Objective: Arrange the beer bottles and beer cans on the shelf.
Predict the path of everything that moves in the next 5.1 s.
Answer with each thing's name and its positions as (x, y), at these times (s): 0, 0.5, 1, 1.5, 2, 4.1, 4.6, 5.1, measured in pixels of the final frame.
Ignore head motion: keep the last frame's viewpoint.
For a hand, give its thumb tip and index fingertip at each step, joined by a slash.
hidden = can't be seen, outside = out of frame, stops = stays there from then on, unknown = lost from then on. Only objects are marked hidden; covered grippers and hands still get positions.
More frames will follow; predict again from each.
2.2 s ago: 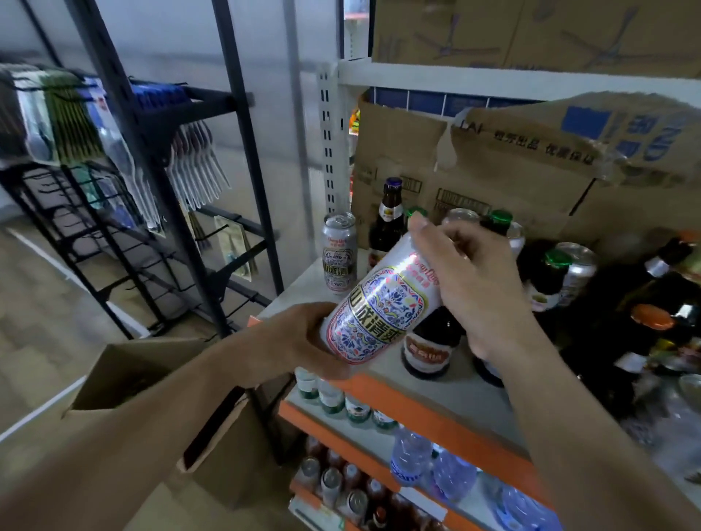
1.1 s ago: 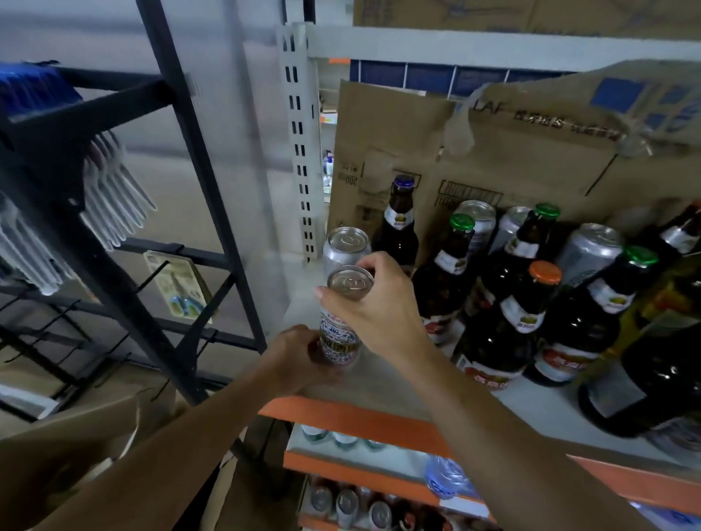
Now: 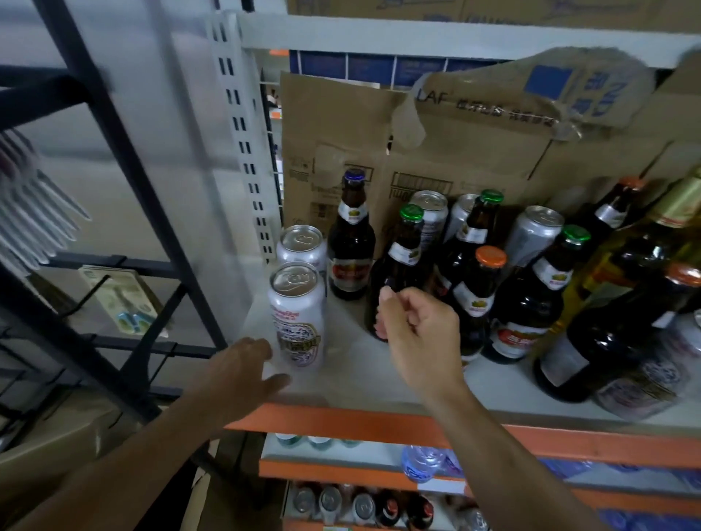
silver beer can with patterned label: (652, 374) (652, 374) (652, 374) (652, 374) (647, 360) (486, 363) (386, 373) (375, 345)
left hand: (294, 368)/(277, 355) (412, 401)/(379, 411) (561, 437)/(535, 436) (559, 403)/(520, 400) (547, 399)/(508, 402) (481, 477)/(445, 369) (352, 467)/(353, 405) (264, 379)/(247, 394)
right hand: (385, 285)/(388, 321) (553, 317)/(530, 356) outside outside outside/(681, 308) (611, 278)/(568, 296) (428, 311)/(433, 319) (378, 284)/(382, 282)

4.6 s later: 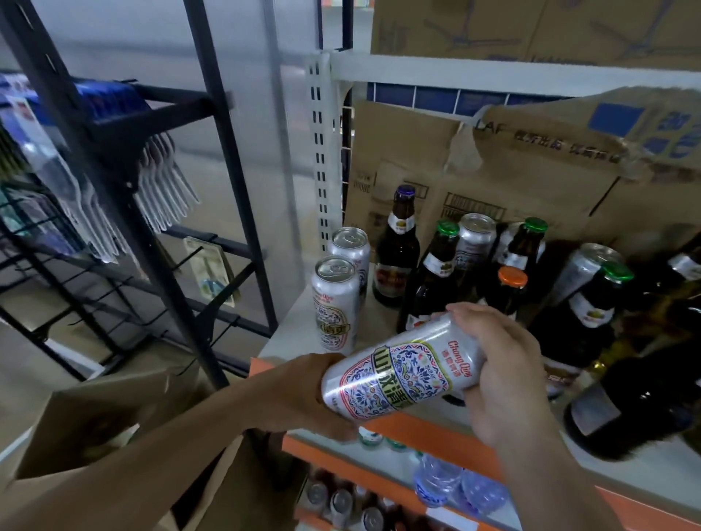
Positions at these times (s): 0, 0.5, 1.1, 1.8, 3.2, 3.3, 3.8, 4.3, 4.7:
silver beer can with patterned label: (335, 305) (335, 305) (335, 305) (331, 303) (335, 304) (345, 290) stops
silver beer can with patterned label: (403, 370) (396, 341) (378, 338) (377, 331) (378, 342) stops
left hand: (353, 437)/(366, 387) (300, 353)/(285, 363) (301, 348)/(287, 362) (335, 267)/(348, 250) (330, 249)/(342, 263) (327, 240)/(340, 259) (364, 258)/(356, 286) (602, 270)/(570, 277) (562, 267)/(531, 282)
right hand: (445, 315)/(445, 320) (405, 284)/(410, 284) (367, 287)/(369, 284) (395, 272)/(375, 280) (432, 278)/(417, 263) (465, 286)/(437, 277) outside outside outside

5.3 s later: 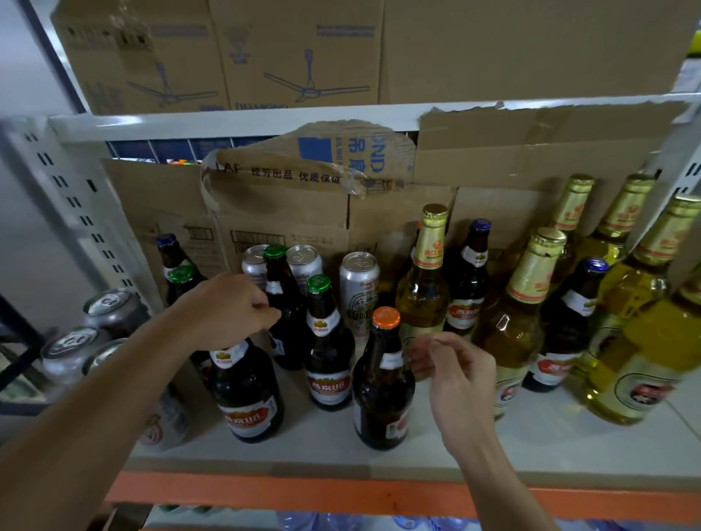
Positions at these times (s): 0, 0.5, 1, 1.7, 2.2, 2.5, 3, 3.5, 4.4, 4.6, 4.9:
dark beer bottle with blue cap: (563, 328) (563, 328) (563, 328) (563, 328) (570, 330) (576, 337) (617, 343) (583, 378) (365, 432) (347, 439) (339, 434)
left hand: (279, 308)/(248, 327) (271, 318)/(246, 332) (358, 278)/(317, 304) (460, 332)/(430, 347) (537, 356)/(492, 373) (524, 417)/(496, 436) (508, 460)/(486, 446) (585, 505)/(542, 401) outside/(325, 487) outside/(296, 497) outside/(282, 484)
right hand: (433, 345)/(408, 350) (514, 358)/(493, 360) (577, 325)/(544, 317) (647, 282)/(620, 270) (555, 262)/(561, 265) (561, 267)/(565, 279) (619, 247)/(617, 268) (639, 225)/(652, 257) (377, 286)/(387, 296) (378, 295)/(382, 305) (376, 304)/(368, 318)

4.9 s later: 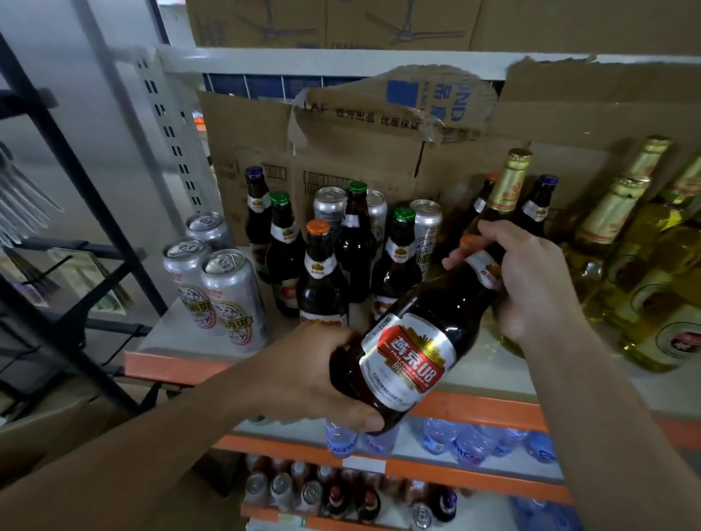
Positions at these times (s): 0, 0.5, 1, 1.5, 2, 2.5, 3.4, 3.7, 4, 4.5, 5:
dark beer bottle with blue cap: (425, 334) (392, 319) (385, 318) stops
golden beer bottle with gold foil neck: (580, 263) (580, 263) (580, 263) (580, 263) (580, 263) (565, 274) (562, 263) (565, 262) (585, 251) (596, 269) (587, 263)
left hand: (384, 425)/(384, 361) (379, 392)/(377, 345) (342, 366)/(330, 368) (354, 371)/(350, 377) (459, 389)/(438, 393) (545, 373)/(529, 378) (535, 363)/(497, 336) (588, 369)/(535, 303) (623, 354)/(602, 322) (679, 344)/(652, 324) (629, 364)/(633, 330)
right hand: (475, 222)/(467, 235) (412, 236)/(429, 268) (376, 244)/(399, 257) (386, 235)/(413, 233) (596, 246)/(575, 277) (596, 218)/(601, 210) (585, 185)/(584, 198) (607, 158)/(599, 165) (612, 132)/(604, 150) (597, 138)/(593, 162) (597, 140)/(606, 151)

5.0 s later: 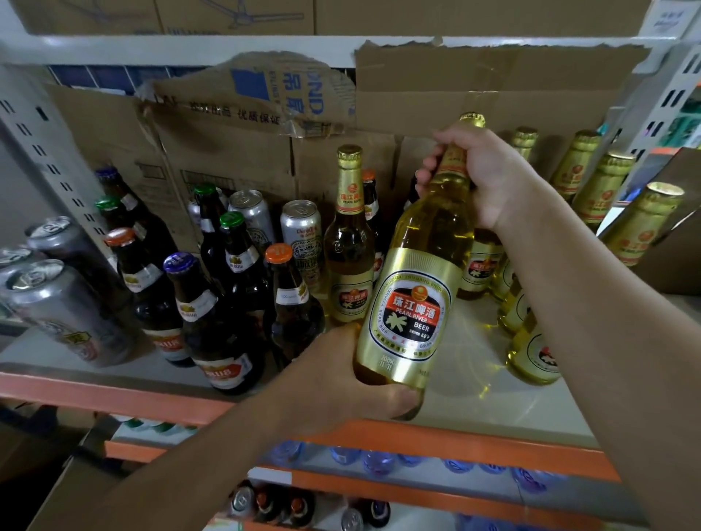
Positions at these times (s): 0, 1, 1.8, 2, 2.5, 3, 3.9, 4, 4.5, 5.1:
golden beer bottle with gold foil neck: (422, 274) (461, 256) (495, 247) (496, 246) (511, 245) (509, 245) (507, 248) stops
left hand: (416, 394)/(423, 356) (453, 363)/(433, 309) (423, 128)/(411, 136) (398, 154)/(374, 175) (392, 154)/(367, 179) (390, 154)/(368, 179) (392, 155)/(373, 179) (391, 156)/(372, 179) (391, 155)/(370, 180) (397, 147)/(373, 178)
right hand: (429, 136)/(433, 149) (459, 151)/(473, 155) (489, 154)/(510, 167) (490, 167)/(519, 180) (503, 169)/(529, 177) (499, 175)/(538, 179) (504, 194)/(518, 184) (506, 194)/(517, 185) (515, 196)/(514, 178) (510, 197)/(518, 152)

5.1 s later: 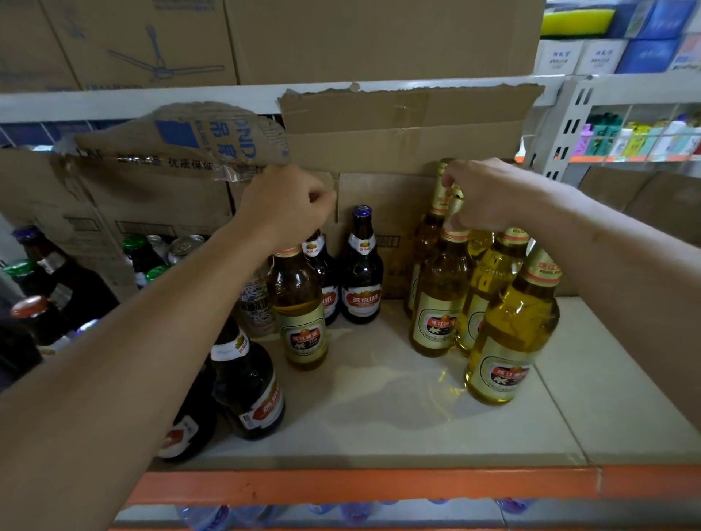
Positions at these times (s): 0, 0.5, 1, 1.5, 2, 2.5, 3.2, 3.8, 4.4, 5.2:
golden beer bottle with gold foil neck: (441, 285) (410, 283) stops
golden beer bottle with gold foil neck: (297, 293) (297, 293) (296, 289) (304, 294) (324, 221) (321, 219) (303, 258) (318, 238) (424, 278) (448, 314)
left hand: (328, 188)/(306, 220) (246, 197)/(221, 228) (268, 287)/(261, 321) (267, 287)/(253, 319) (277, 318)/(277, 260) (263, 351)/(300, 276) (219, 399)/(273, 332) (237, 379)/(254, 280) (299, 256)/(253, 283) (291, 307)/(273, 308)
right hand: (443, 227)/(446, 183) (390, 195)/(394, 193) (259, 237)/(263, 236) (284, 238)/(281, 254) (313, 85)/(316, 76) (329, 30)/(346, 33) (332, 76)/(333, 86) (370, 47)/(377, 58) (404, 127)/(415, 125) (438, 211)/(443, 219)

